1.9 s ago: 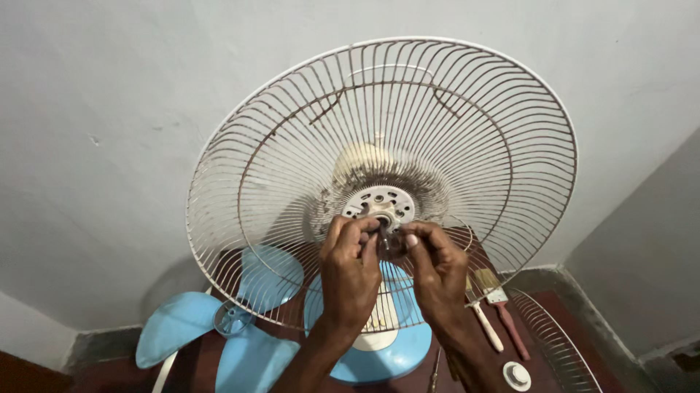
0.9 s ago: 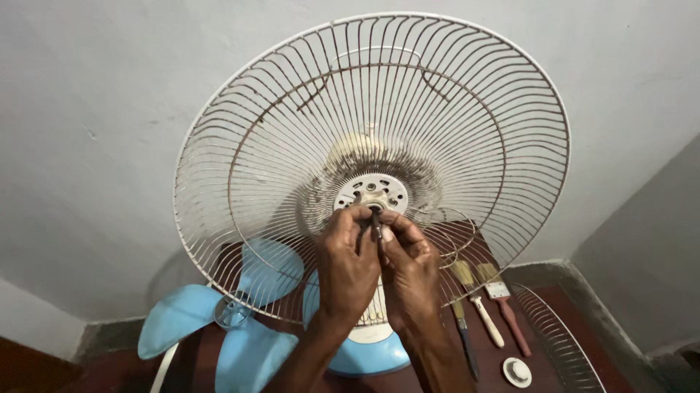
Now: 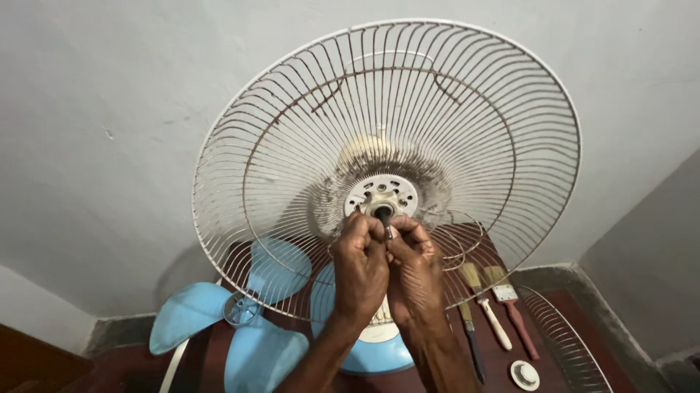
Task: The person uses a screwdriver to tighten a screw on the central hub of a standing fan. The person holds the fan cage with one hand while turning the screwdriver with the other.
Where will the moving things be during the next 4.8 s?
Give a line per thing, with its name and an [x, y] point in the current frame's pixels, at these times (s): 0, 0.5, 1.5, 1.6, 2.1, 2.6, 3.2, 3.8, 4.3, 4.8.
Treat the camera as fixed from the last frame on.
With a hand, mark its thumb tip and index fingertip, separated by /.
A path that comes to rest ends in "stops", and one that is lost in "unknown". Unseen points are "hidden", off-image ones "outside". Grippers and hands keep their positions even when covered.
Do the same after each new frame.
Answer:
left hand: [381, 230]/[381, 233] [374, 229]/[372, 206] [375, 219]/[370, 201] [377, 218]/[374, 207] [377, 218]/[383, 206] [379, 223]/[373, 221] [379, 227]/[378, 218] [390, 241]/[373, 205] [387, 237]/[382, 220] [383, 238]/[377, 227]
right hand: [388, 235]/[391, 224] [387, 227]/[381, 206] [410, 219]/[407, 203] [411, 224]/[411, 218] [399, 217]/[399, 212] [393, 224]/[394, 217] [381, 225]/[395, 223] [382, 225]/[396, 225] [385, 230]/[392, 224] [383, 234]/[390, 230]

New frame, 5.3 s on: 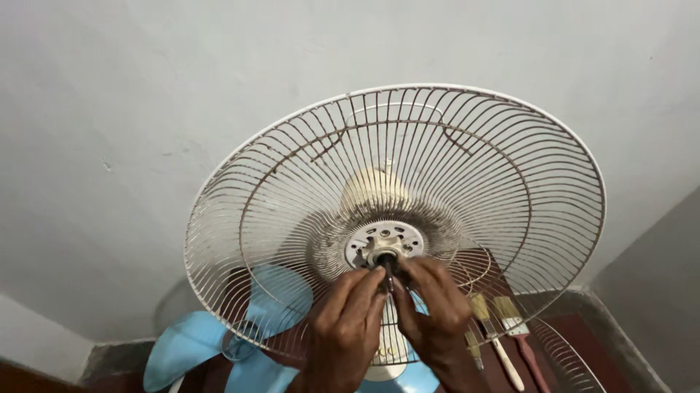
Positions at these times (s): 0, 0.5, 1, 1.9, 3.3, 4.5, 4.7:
left hand: [383, 295]/[377, 268] [383, 293]/[388, 272] [393, 282]/[386, 272] [399, 282]/[386, 273] [396, 294]/[389, 278] [386, 291]/[386, 286] [389, 291]/[381, 279]
right hand: [398, 274]/[401, 258] [397, 276]/[400, 274] [390, 280]/[390, 271] [405, 272]/[397, 266] [469, 326]/[468, 317] [398, 303]/[397, 279] [392, 301]/[391, 277]

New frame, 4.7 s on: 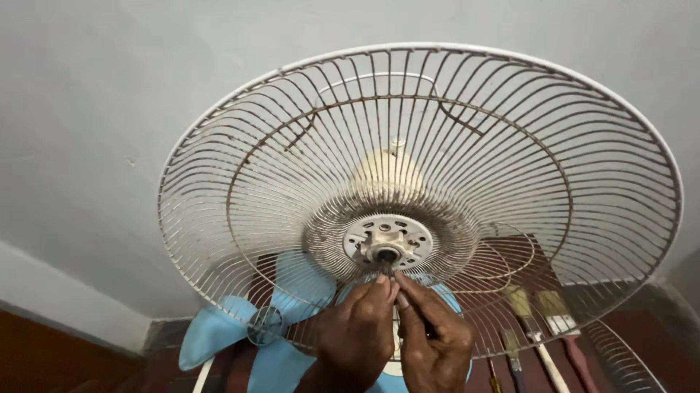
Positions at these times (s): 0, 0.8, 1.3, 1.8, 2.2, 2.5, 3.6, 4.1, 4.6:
left hand: [394, 289]/[382, 278] [391, 293]/[383, 279] [387, 292]/[380, 278] [392, 292]/[376, 285] [396, 290]/[381, 280] [390, 286]/[377, 276] [383, 300]/[381, 279] [391, 289]/[381, 279] [382, 293]/[378, 278]
right hand: [401, 299]/[400, 271] [413, 284]/[407, 262] [399, 262]/[405, 274] [407, 261]/[411, 277] [407, 260]/[411, 275] [416, 259]/[418, 285] [405, 268]/[409, 285] [409, 262]/[414, 285] [413, 265]/[413, 279]

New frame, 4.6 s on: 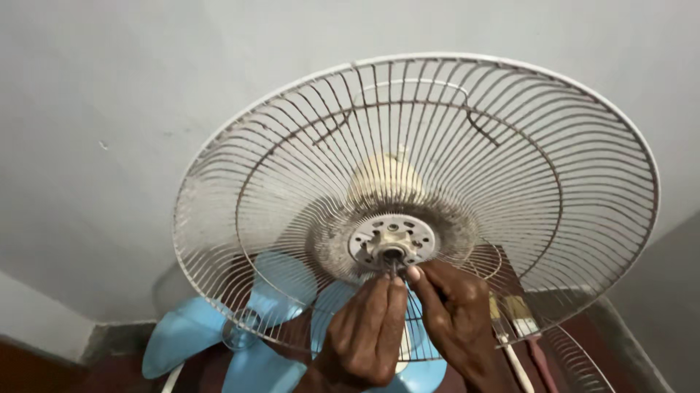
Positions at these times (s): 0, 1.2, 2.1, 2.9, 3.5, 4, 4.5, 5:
right hand: [417, 270]/[415, 284] [411, 270]/[411, 291] [414, 270]/[422, 299] [408, 273]/[410, 298] [408, 272]/[413, 299] [408, 272]/[413, 299] [408, 280]/[405, 300] [405, 271]/[412, 292]

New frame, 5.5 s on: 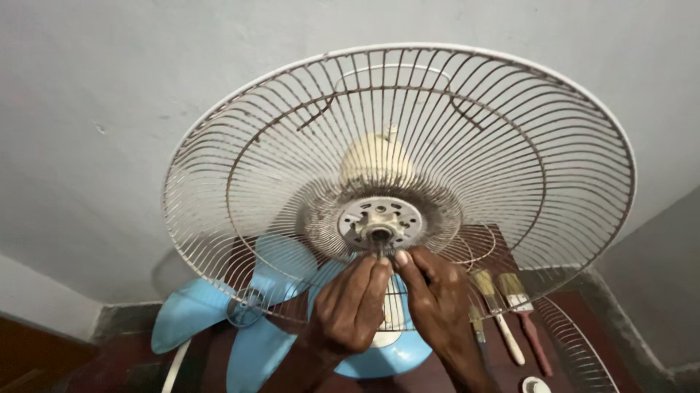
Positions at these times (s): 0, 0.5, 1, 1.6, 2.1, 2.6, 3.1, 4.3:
left hand: [377, 271]/[380, 257] [375, 271]/[380, 258] [377, 270]/[380, 258] [383, 279]/[386, 262] [382, 277]/[385, 262] [386, 272]/[382, 259] [381, 268]/[381, 257] [358, 252]/[386, 230]
right hand: [403, 253]/[404, 271] [394, 253]/[395, 273] [399, 249]/[401, 257] [406, 250]/[407, 231] [418, 248]/[421, 235] [395, 242]/[385, 234] [398, 247]/[396, 234] [399, 242]/[405, 236]

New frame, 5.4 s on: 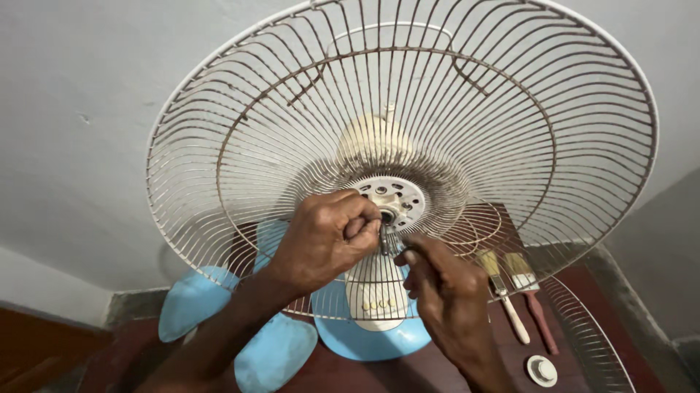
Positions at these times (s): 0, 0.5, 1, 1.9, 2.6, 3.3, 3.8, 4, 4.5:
right hand: [410, 254]/[404, 230] [404, 248]/[394, 229] [410, 244]/[398, 225] [405, 236]/[398, 221] [420, 243]/[404, 222] [403, 233]/[395, 219] [433, 232]/[417, 220] [419, 222]/[408, 210] [417, 222]/[407, 221]

